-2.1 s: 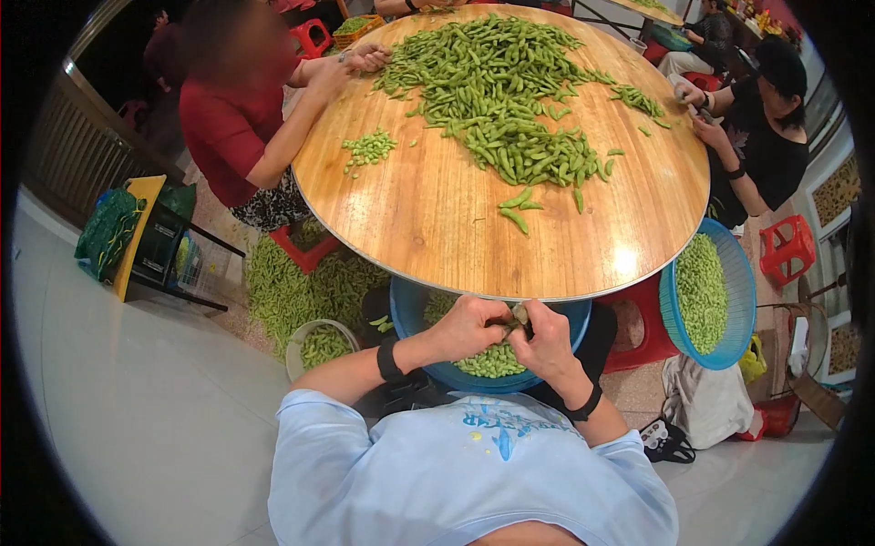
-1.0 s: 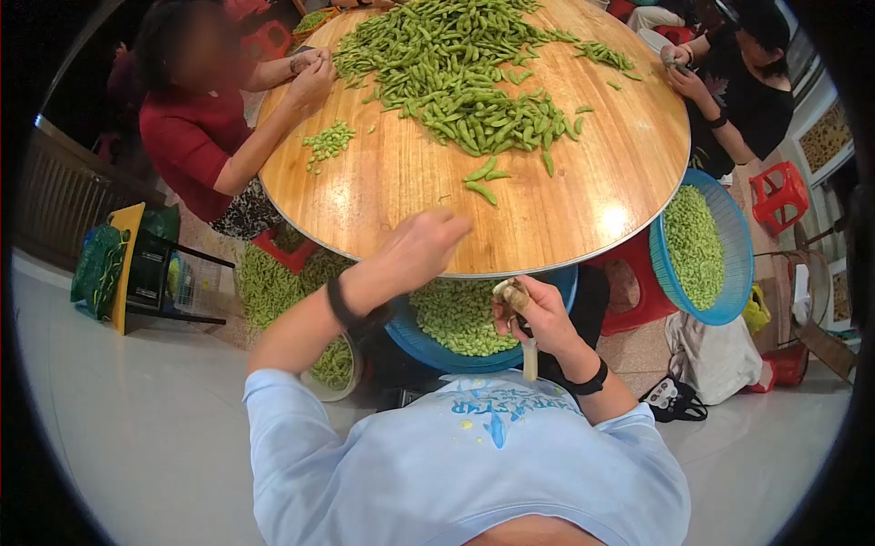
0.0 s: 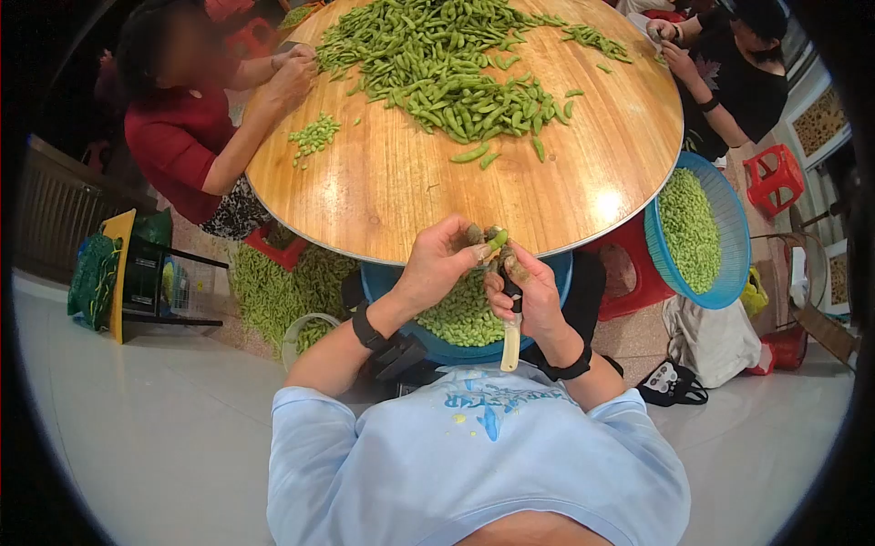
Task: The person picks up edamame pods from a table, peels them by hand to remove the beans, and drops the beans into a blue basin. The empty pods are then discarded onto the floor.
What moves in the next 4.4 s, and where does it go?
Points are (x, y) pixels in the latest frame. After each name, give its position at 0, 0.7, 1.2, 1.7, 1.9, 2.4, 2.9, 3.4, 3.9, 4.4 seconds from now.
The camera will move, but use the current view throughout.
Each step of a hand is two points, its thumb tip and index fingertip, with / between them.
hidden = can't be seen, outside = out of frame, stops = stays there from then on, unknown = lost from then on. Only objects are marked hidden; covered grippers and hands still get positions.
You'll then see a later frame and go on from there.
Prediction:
small knife with cream and black handle: (513, 325) (523, 333) (512, 333) (517, 280) (510, 270) (504, 302) (508, 299) (530, 307) (525, 309) (528, 322)
green edamame pod: (496, 242) (497, 256) (490, 247) (491, 255) (493, 270) (487, 292) hidden hidden hidden hidden
green edamame pod: (470, 154) (470, 154) (470, 154) (470, 154) (470, 154) (470, 154) (470, 154) (478, 156) (504, 230) (499, 243)
left hand: (484, 250)/(481, 241) (480, 252)/(481, 247) (478, 261)/(478, 248) (478, 265)/(480, 257) (484, 281)/(481, 270) (476, 299)/(484, 286) (375, 314)/(373, 311) (468, 157)/(463, 149) (491, 243)/(492, 236) (480, 248)/(485, 244)
right hand: (512, 260)/(490, 242) (518, 264)/(495, 260) (509, 259)/(487, 242) (496, 265)/(501, 237) (500, 271)/(501, 254) (498, 303)/(498, 290) (491, 305)/(488, 291) (525, 253)/(506, 241) (522, 247)/(499, 227) (519, 255)/(497, 243)

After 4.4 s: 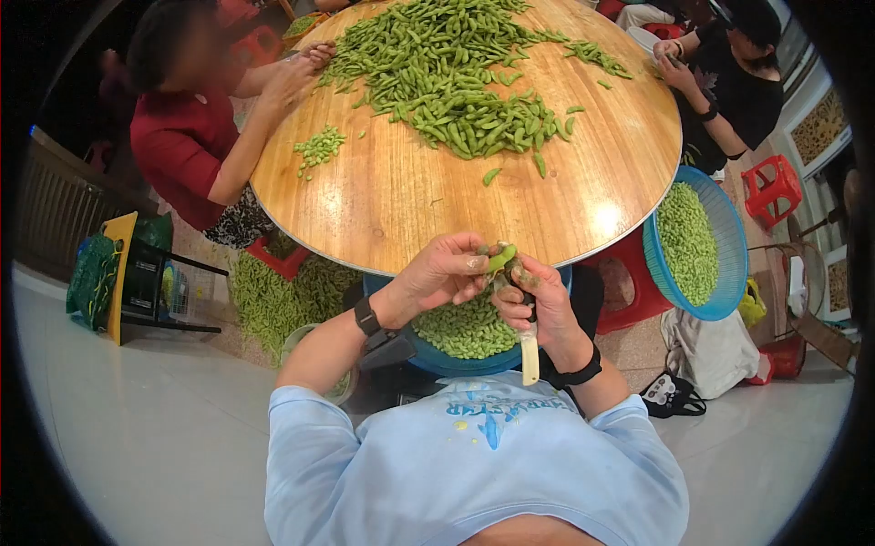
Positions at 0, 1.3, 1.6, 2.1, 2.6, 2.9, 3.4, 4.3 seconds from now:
small knife with cream and black handle: (529, 334) (513, 275) (507, 282) (500, 300) (527, 291) (515, 301) (535, 288) (546, 289)
green edamame pod: (502, 258) (488, 272) (488, 289) (480, 298) (491, 299) (432, 287) hidden hidden
left hand: (483, 263)/(488, 258) (478, 292)/(482, 285) (482, 304)/(479, 300) (479, 307)/(486, 298) (475, 317)/(483, 290) (418, 309)/(423, 291) (505, 287)/(492, 221) (290, 268)/(259, 261)
right hand: (521, 269)/(499, 258) (491, 286)/(497, 253) (496, 290)/(493, 262) (492, 300)/(489, 287) (516, 289)/(521, 283) (502, 297)/(503, 285) (519, 275)/(512, 267) (539, 248)/(535, 248)

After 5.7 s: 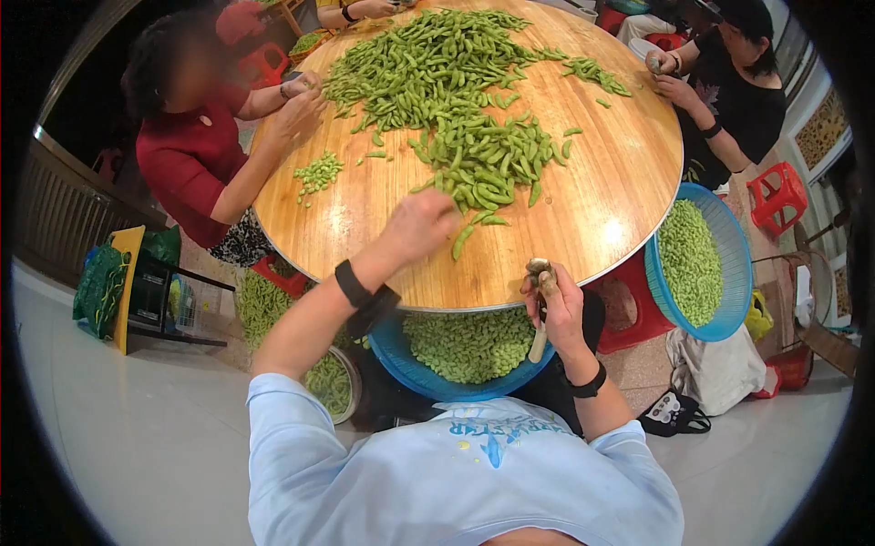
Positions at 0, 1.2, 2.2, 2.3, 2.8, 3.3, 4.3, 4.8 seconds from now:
small knife with cream and black handle: (540, 325) (503, 359) (500, 375) (499, 374) (501, 326) (483, 349) (482, 348) (496, 344)
green edamame pod: (462, 240) (485, 288) (477, 303) (480, 299) (482, 319) (470, 344) hidden hidden
left hand: (453, 213)/(444, 205) (469, 293)/(474, 288) (461, 315)/(461, 307) (460, 314)/(462, 308) (472, 335)/(473, 324) (465, 345)/(466, 340) (395, 312)/(396, 291) (433, 289)/(432, 262)
right hand: (545, 274)/(531, 270) (498, 308)/(478, 282) (493, 310)/(476, 309) (493, 310)/(475, 306) (490, 323)/(492, 304) (480, 349)/(478, 338) (465, 350)/(470, 338) (475, 348)/(479, 339)

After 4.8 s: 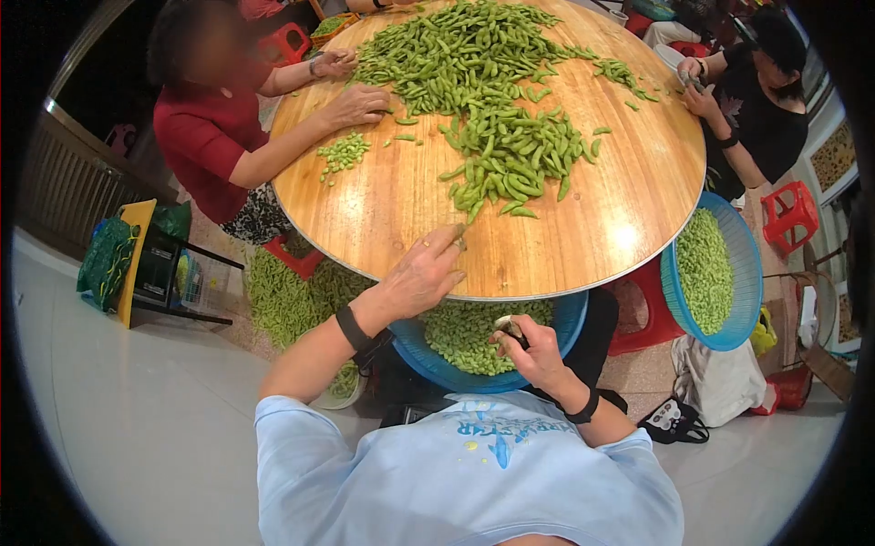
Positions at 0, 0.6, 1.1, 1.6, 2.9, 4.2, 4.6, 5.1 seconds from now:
small knife with cream and black handle: (518, 336) (528, 363) (522, 367) (519, 351) (529, 359) stops
green edamame pod: (453, 173) (453, 173) (449, 169) (505, 280) (509, 310) (500, 310) (498, 317) (510, 321)
left hand: (460, 276)/(462, 248) (392, 235)/(392, 226) (442, 180)/(438, 176) (498, 290)/(499, 279) (501, 324)/(508, 309) (492, 314)/(498, 304) (490, 317)/(499, 314) (497, 321)/(502, 321)
right hand: (497, 338)/(502, 329) (522, 313)/(508, 315) (518, 316)/(499, 311) (514, 303)/(503, 271) (522, 307)/(513, 304) (511, 324)/(499, 298) (513, 329)/(503, 306) (518, 324)/(508, 314)

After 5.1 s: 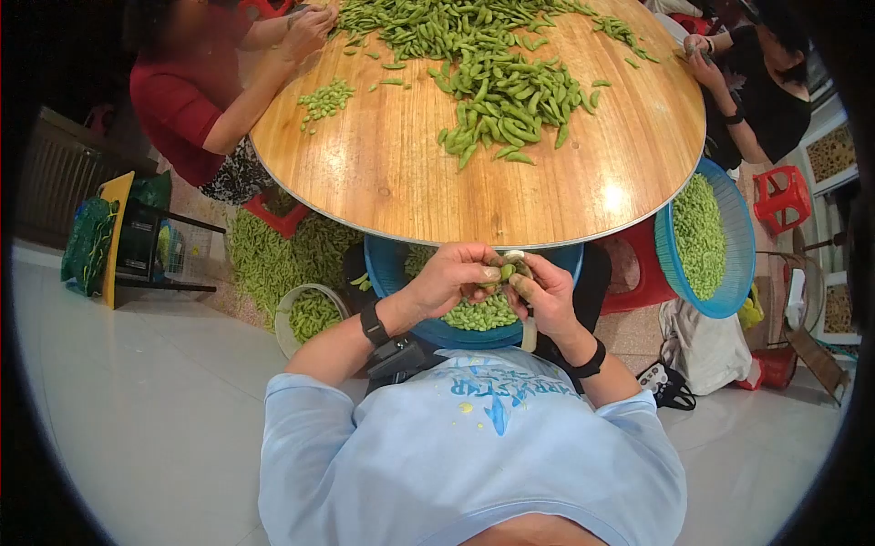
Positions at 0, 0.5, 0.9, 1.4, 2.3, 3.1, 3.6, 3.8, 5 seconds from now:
small knife with cream and black handle: (528, 319) (526, 318) (524, 309) (525, 330) (531, 295) (529, 311) (517, 315) (510, 315) (498, 295)
green edamame pod: (507, 272) (492, 279) (477, 287) hidden hidden hidden hidden hidden hidden
green edamame pod: (506, 152) (506, 152) (506, 152) (507, 150) (512, 209) (504, 238) (496, 226) (493, 222) hidden
left hand: (494, 271)/(499, 271) (488, 280)/(486, 276) (464, 295)/(466, 288) (495, 169)/(500, 163) (502, 219)/(497, 221) (483, 238)/(497, 239) (480, 237)/(484, 222) (480, 232)/(478, 226) (373, 310)/(376, 304)
right hand: (516, 275)/(505, 264) (497, 282)/(497, 275) (495, 297)/(495, 287) (513, 276)/(502, 287) (531, 228)/(510, 201) (521, 246)/(498, 238) (510, 236)/(495, 226) (507, 235)/(492, 227) (491, 297)/(484, 282)

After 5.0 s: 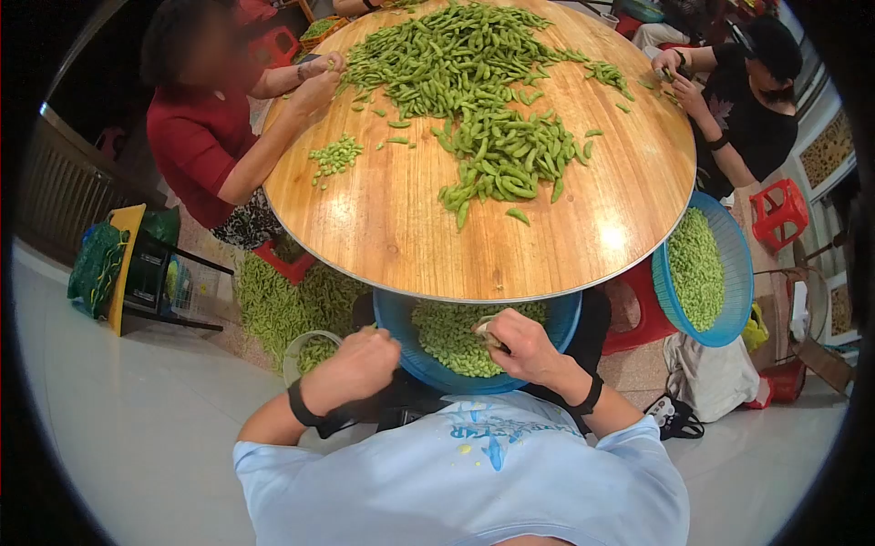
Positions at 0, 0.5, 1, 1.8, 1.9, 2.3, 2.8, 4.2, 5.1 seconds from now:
small knife with cream and black handle: (499, 344) (525, 353) (526, 344) (528, 349) (528, 352) (518, 363) (525, 336) (511, 351) (519, 380)
green edamame pod: hidden hidden (514, 262) (507, 287) (508, 288) (497, 292) (502, 297) (491, 299) hidden
left hand: (383, 358)/(386, 353) (489, 180)/(484, 177) (503, 267)/(502, 255) (492, 281)/(485, 273) (492, 285)/(489, 275) (490, 301)/(487, 291) (494, 308)/(495, 297) (473, 303)/(483, 289) (460, 285)/(469, 277)
right hand: (493, 346)/(486, 333) (502, 332)/(495, 324) (530, 281)/(512, 262) (516, 301)/(500, 278) (515, 303)/(498, 281) (513, 303)/(494, 285) (511, 301)/(505, 287) (499, 296)/(494, 302) (507, 326)/(492, 332)

